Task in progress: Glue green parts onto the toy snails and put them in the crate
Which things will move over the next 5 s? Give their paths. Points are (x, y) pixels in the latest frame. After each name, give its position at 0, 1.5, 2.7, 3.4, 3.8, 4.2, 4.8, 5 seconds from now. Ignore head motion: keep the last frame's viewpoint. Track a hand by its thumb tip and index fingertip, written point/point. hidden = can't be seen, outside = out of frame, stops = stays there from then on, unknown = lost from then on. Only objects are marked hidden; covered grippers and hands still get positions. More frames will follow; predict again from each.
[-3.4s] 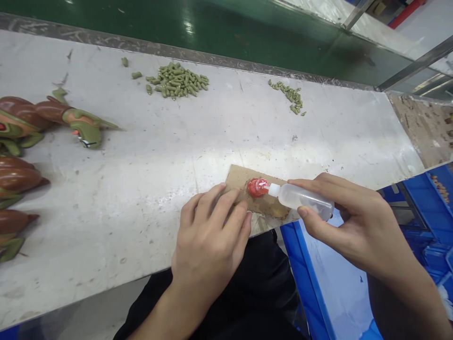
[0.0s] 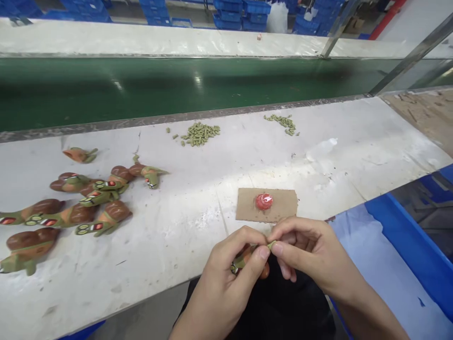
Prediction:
brown and green toy snail: (249, 262) (261, 243) (252, 238) (251, 238) (233, 232) (240, 235) (248, 233) (253, 234)
small green plastic part: (271, 246) (276, 217) (260, 219) (262, 221) (238, 205) (246, 209) (253, 211) (255, 214)
small green plastic part: hidden hidden hidden hidden hidden (275, 234) (279, 198) (273, 197)
left hand: (266, 244)/(268, 260) (273, 238)/(272, 228) (262, 229)/(259, 228) (265, 230)/(258, 231) (259, 221)/(246, 220) (269, 228)/(255, 223) (260, 228)/(256, 225) (266, 233)/(261, 230)
right hand: (264, 248)/(266, 244) (273, 215)/(276, 216) (276, 182)/(270, 175) (272, 130)/(274, 129) (277, 216)/(272, 218) (275, 237)/(276, 235) (281, 199)/(276, 203) (276, 198)/(271, 203)

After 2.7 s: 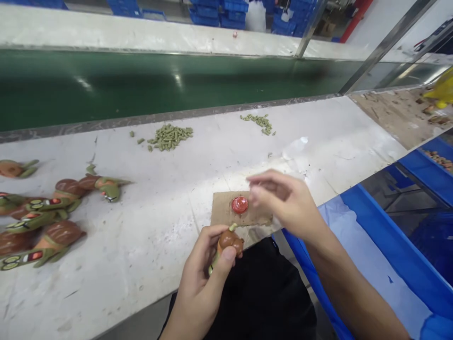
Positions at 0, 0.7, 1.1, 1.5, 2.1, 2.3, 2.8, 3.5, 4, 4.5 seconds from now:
brown and green toy snail: (227, 247) (226, 250) (200, 247) (211, 249) (221, 245) (225, 246) (229, 248) (233, 248) (235, 256) (265, 272)
small green plastic part: (232, 228) (234, 230) (204, 216) (216, 220) (224, 220) (226, 224) (228, 229) (232, 230) (237, 239) (271, 248)
small green plastic part: hidden hidden hidden (243, 245) (251, 203) (246, 203) (247, 214) (244, 233) (242, 240) (283, 260)
left hand: (232, 240)/(232, 236) (233, 241)/(232, 240) (224, 233)/(216, 231) (239, 238)/(226, 233) (230, 238)/(229, 234) (236, 243)/(233, 239) (244, 249)/(240, 241) (249, 248)/(242, 240) (253, 256)/(247, 249) (284, 274)/(279, 269)
right hand: (247, 187)/(243, 180) (248, 132)/(251, 131) (247, 224)/(239, 228) (244, 247)/(243, 246) (253, 204)/(249, 209) (249, 203)/(244, 210) (250, 212)/(247, 216) (247, 232)/(245, 235) (248, 241)/(244, 244) (297, 270)/(285, 231)

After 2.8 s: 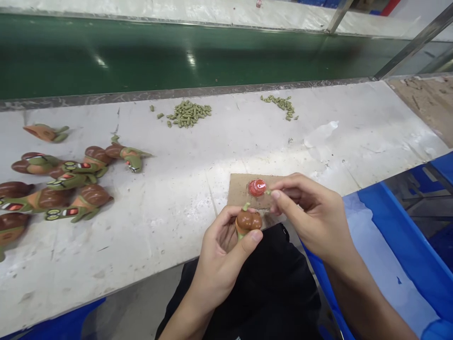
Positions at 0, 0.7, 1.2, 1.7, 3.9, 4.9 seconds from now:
brown and green toy snail: (247, 224) (250, 225) (252, 232) (280, 252) hidden hidden
brown and green toy snail: (125, 156) (125, 156) (125, 156) (125, 156) (125, 156) (155, 172)
small green plastic part: (246, 206) (250, 208) (255, 217) (286, 231) hidden hidden
small green plastic part: (268, 193) (263, 211) (261, 218) (299, 243) hidden hidden
left hand: (262, 226)/(257, 219) (267, 227)/(260, 218) (271, 235)/(265, 227) (300, 256)/(294, 251) (241, 250)/(264, 251) (157, 168)/(151, 168)
right hand: (270, 191)/(268, 195) (266, 211)/(265, 213) (266, 220)/(263, 222) (313, 254)/(307, 215) (278, 149)/(266, 150) (224, 130)/(217, 136)

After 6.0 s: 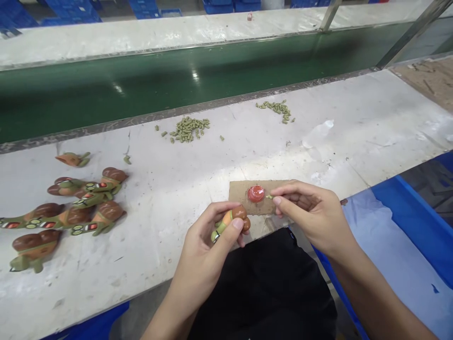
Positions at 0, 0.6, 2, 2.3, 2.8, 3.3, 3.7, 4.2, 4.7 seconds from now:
brown and green toy snail: (231, 224) (235, 228) (232, 226) (232, 228) (227, 223) (222, 231) (239, 248) (251, 249) (257, 254)
small green plastic part: (269, 196) (258, 188) (247, 214) (245, 211) (242, 207) (235, 211) (229, 244) (245, 244) (252, 251)
small green plastic part: hidden hidden hidden hidden hidden hidden (266, 240) (267, 244) (274, 248)
left hand: (242, 213)/(244, 211) (246, 221)/(247, 217) (245, 223)/(248, 218) (245, 227)/(248, 222) (231, 211)/(235, 214) (239, 224)/(233, 214) (261, 247)/(240, 242) (268, 251)/(261, 250) (262, 259)/(264, 256)
right hand: (270, 199)/(269, 197) (266, 190)/(258, 199) (253, 213)/(246, 213) (252, 218)/(241, 221) (285, 127)/(277, 119) (276, 135)/(269, 131) (259, 241)/(267, 239) (263, 248)/(269, 243) (270, 248)/(271, 244)

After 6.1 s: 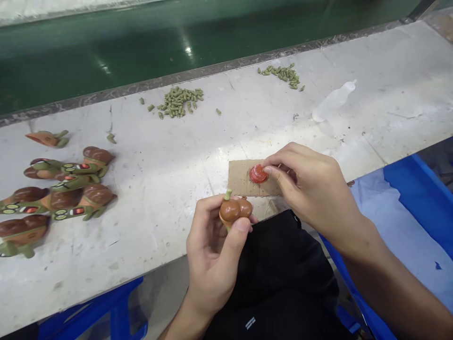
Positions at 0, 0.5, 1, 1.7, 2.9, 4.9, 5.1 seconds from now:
brown and green toy snail: (235, 212) (242, 204) (245, 210) (257, 225) (369, 176) hidden hidden
brown and green toy snail: (89, 201) (89, 201) (89, 201) (89, 201) hidden (128, 202) (170, 202)
small green plastic part: (227, 195) (239, 187) (245, 193) (260, 213) hidden hidden hidden
small green plastic part: (263, 169) (264, 188) (260, 195) (267, 210) hidden hidden hidden
left hand: (245, 213)/(239, 205) (254, 208)/(251, 201) (260, 211)/(254, 202) (268, 230)/(268, 216) (294, 219)/(288, 209) (130, 205)/(122, 198) (168, 206)/(166, 194)
right hand: (274, 166)/(263, 175) (261, 184)/(260, 187) (260, 190)/(258, 194) (273, 210)/(266, 212) (355, 169)/(361, 167) unknown

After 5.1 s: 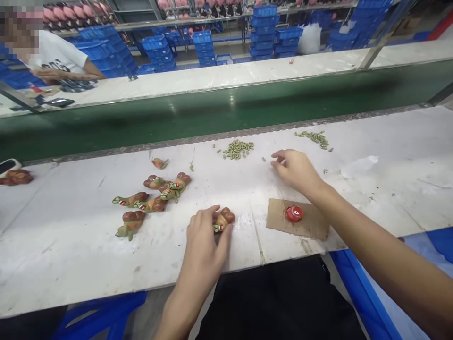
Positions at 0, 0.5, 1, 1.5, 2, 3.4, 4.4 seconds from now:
brown and green toy snail: (222, 220) (249, 235) (274, 246) (280, 247) (286, 249) (284, 253) (287, 251)
small green plastic part: (264, 160) (267, 170) (299, 244) (310, 208) (300, 209) (297, 238) (294, 237)
left hand: (226, 223)/(224, 213) (261, 230)/(259, 223) (295, 239)/(302, 250) (295, 243)/(297, 235) (298, 244)/(300, 236) (297, 251)/(300, 242) (288, 248)/(290, 242)
right hand: (274, 163)/(270, 162) (268, 173)/(266, 175) (299, 248)/(298, 245) (315, 211)/(307, 212) (308, 211)/(297, 214) (298, 236)/(294, 234) (317, 134)/(317, 140)

